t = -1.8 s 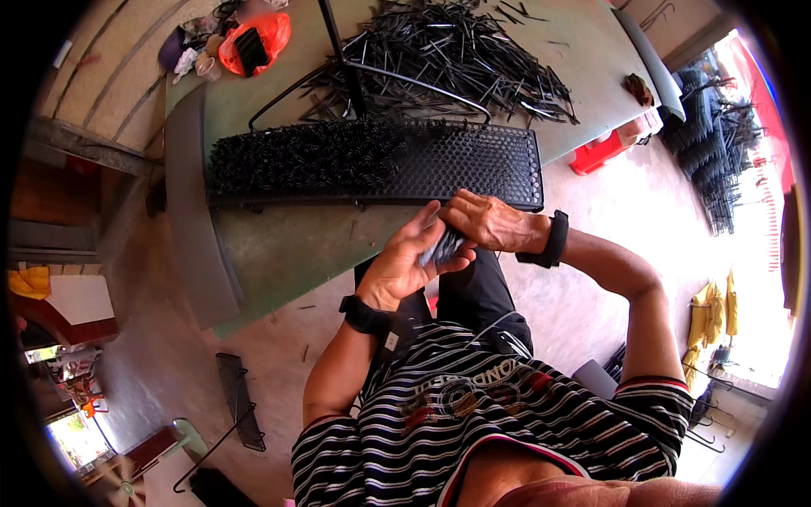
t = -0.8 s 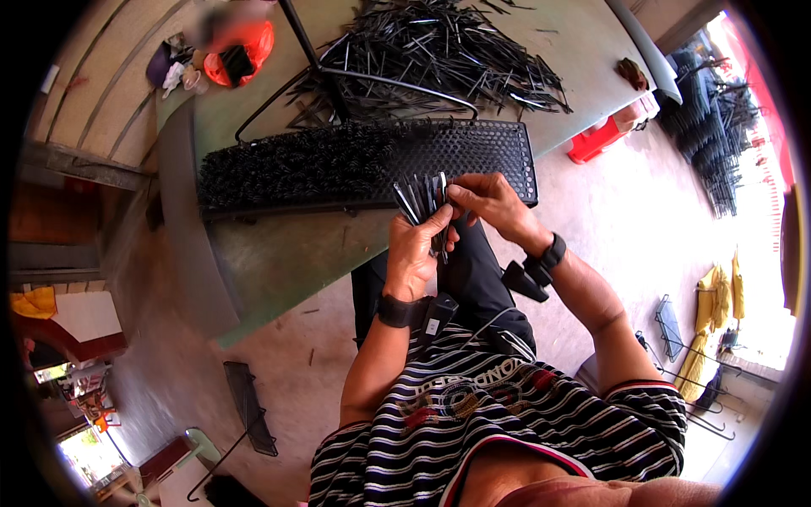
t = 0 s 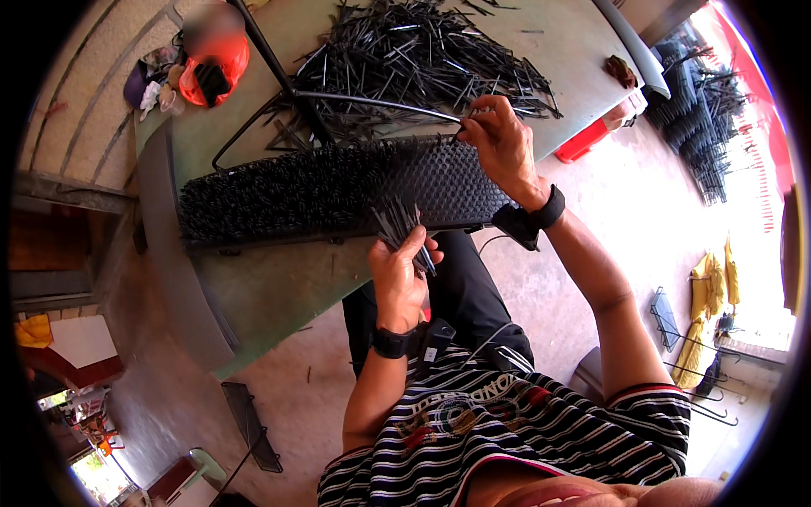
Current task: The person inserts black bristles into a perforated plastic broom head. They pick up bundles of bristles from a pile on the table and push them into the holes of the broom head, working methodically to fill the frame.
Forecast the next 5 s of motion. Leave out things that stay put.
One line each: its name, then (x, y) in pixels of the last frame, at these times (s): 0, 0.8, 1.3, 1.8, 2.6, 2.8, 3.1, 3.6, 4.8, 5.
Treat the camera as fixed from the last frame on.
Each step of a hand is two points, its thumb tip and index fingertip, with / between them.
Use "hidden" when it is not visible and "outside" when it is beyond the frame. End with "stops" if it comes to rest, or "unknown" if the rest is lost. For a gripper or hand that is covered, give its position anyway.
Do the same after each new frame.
bundle of black bristles: (403, 231) (422, 222) (415, 226) (400, 225) (401, 222) (398, 222) (413, 222) (428, 220) (423, 214) (419, 216)
single black bristle: hidden hidden hidden hidden hidden hidden hidden hidden (466, 159) (460, 138)
left hand: (423, 226)/(416, 215) (439, 217)/(432, 210) (433, 226)/(427, 212) (424, 223)/(413, 209) (425, 221)/(418, 211) (420, 219)/(412, 214) (441, 221)/(430, 216) (456, 220)/(448, 209) (444, 216)/(441, 204) (437, 217)/(435, 209)
right hand: (473, 123)/(476, 104) (440, 186)/(442, 186) (454, 124)/(457, 111) (435, 137)/(440, 132) (451, 139)/(448, 130) (456, 169)/(440, 156) (454, 215)/(448, 206) (485, 153)/(481, 153) (478, 136)/(478, 128) (473, 123)/(475, 111)

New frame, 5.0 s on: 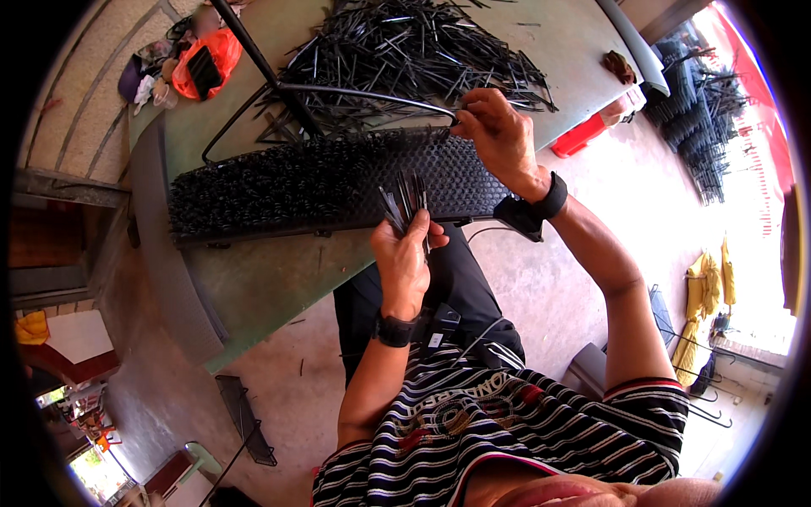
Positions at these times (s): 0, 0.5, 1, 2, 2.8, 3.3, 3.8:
bundle of black bristles: (407, 209) (398, 213) (408, 213) (414, 215) (406, 211) (408, 208) (428, 211)
left hand: (425, 211)/(423, 202) (421, 211)/(416, 201) (428, 213)/(427, 205) (436, 212)/(434, 204) (423, 209)/(422, 204) (422, 213)/(421, 207) (445, 216)/(441, 206)
right hand: (463, 114)/(465, 102) (437, 158)/(440, 153) (484, 110)/(486, 101) (458, 183)/(455, 179) (452, 121)/(451, 109) (459, 120)/(457, 107) (433, 172)/(438, 160)

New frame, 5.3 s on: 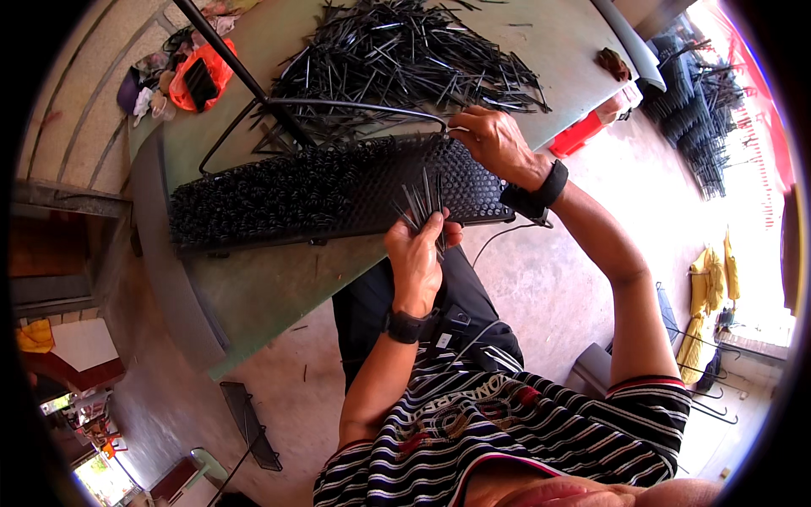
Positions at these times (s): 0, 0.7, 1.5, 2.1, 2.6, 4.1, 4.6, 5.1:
bundle of black bristles: (423, 209) (430, 208) (458, 214) (451, 214) (449, 208) (446, 202) (469, 230) (454, 201)
left hand: (439, 212)/(439, 208) (442, 214)/(445, 200) (472, 222)/(480, 209) (462, 223)/(469, 210) (461, 218)/(467, 207) (454, 217)/(465, 213) (448, 202)/(478, 216) (459, 194)/(464, 197)
right hand: (459, 128)/(461, 122) (483, 118)/(482, 108) (465, 193)/(457, 186) (496, 111)/(501, 102) (464, 154)/(466, 145) (487, 135)/(479, 122) (495, 220)/(495, 212) (478, 219)/(497, 225)

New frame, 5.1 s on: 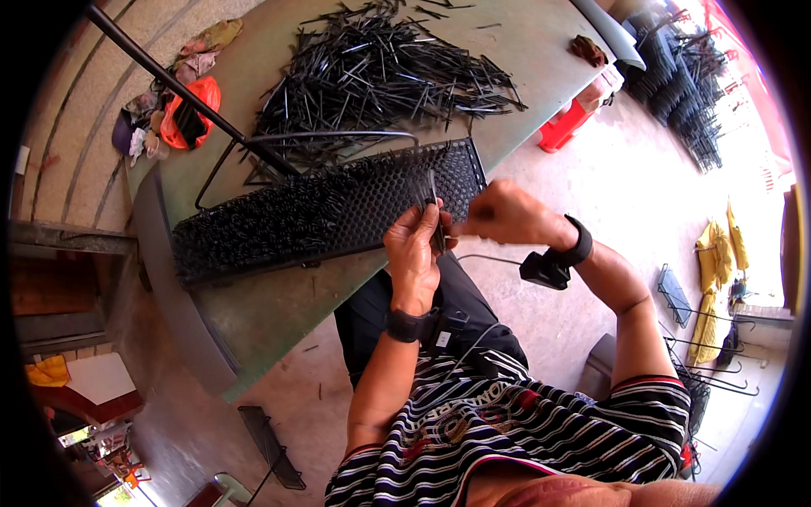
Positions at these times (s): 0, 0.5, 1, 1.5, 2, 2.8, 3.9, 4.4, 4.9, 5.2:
single black bristle: hidden (473, 154) (455, 147) hidden hidden hidden hidden hidden hidden hidden
left hand: (435, 205)/(442, 207) (434, 212)/(437, 202) (431, 216)/(432, 209) (458, 211)/(458, 203) (437, 212)/(443, 205) (447, 214)/(452, 205) (426, 209)/(423, 199) (393, 199)/(391, 193) (398, 207)/(392, 198) (397, 207)/(391, 198)
right hand: (456, 227)/(477, 231) (488, 132)/(487, 126) (464, 131)/(467, 124) (452, 195)/(455, 199) (481, 136)/(479, 129) (458, 172)/(455, 160) (445, 130)/(442, 121) (499, 133)/(476, 73) (467, 97)/(449, 44) (466, 96)/(444, 49)

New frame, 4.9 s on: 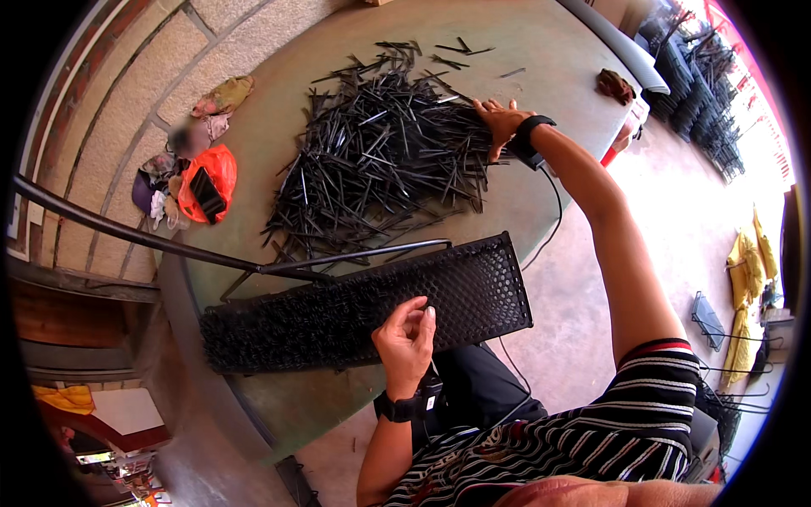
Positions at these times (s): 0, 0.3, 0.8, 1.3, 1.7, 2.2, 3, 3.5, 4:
bundle of black bristles: hidden hidden hidden hidden hidden hidden (479, 122) (474, 116) (451, 81)
left hand: (431, 310)/(425, 300) (430, 310)/(424, 300) (431, 310)/(425, 299) (431, 310)/(426, 299) (432, 311)/(426, 298) (432, 309)/(425, 297) (434, 310)/(427, 296) (433, 308)/(429, 296) (439, 305)/(444, 274)
right hand: (497, 160)/(474, 99) (496, 159)/(469, 104) (538, 163)/(549, 137) (524, 158)/(523, 110) (498, 145)/(496, 87) (511, 167)/(484, 100) (495, 134)/(491, 118) (495, 122)/(491, 113) (469, 76)/(469, 76)

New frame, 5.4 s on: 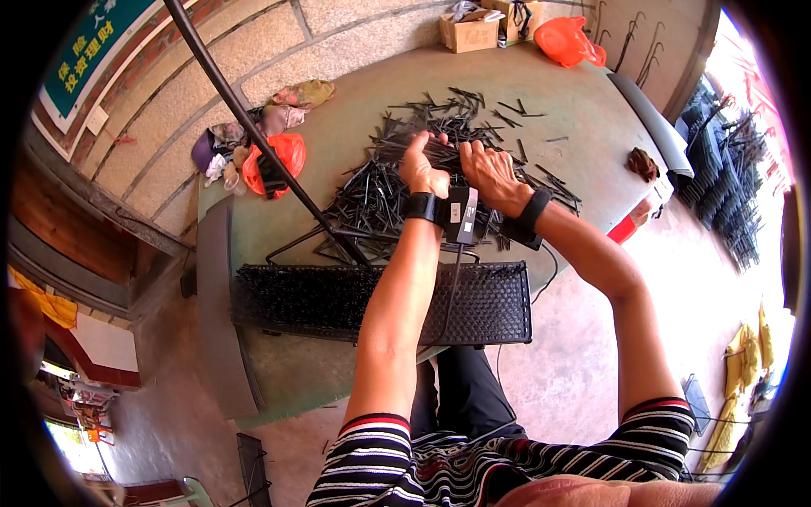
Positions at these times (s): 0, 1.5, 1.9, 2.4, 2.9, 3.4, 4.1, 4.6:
bundle of black bristles: (441, 152) (446, 162) (446, 170) (459, 171) (310, 329) (305, 354) (303, 361) (302, 361)
left hand: (424, 131)/(425, 136) (436, 148)/(431, 144) (437, 148)/(435, 150) (456, 141)/(456, 144) (338, 328)/(316, 299) (316, 356)/(298, 338) (313, 352)/(278, 345) (322, 349)/(285, 341)
right hand: (476, 168)/(471, 156) (462, 167)/(475, 179) (461, 179)/(477, 168) (514, 203)/(517, 178) (364, 410)/(356, 371) (285, 383)/(291, 330) (284, 373)/(293, 361) (283, 361)/(280, 357)

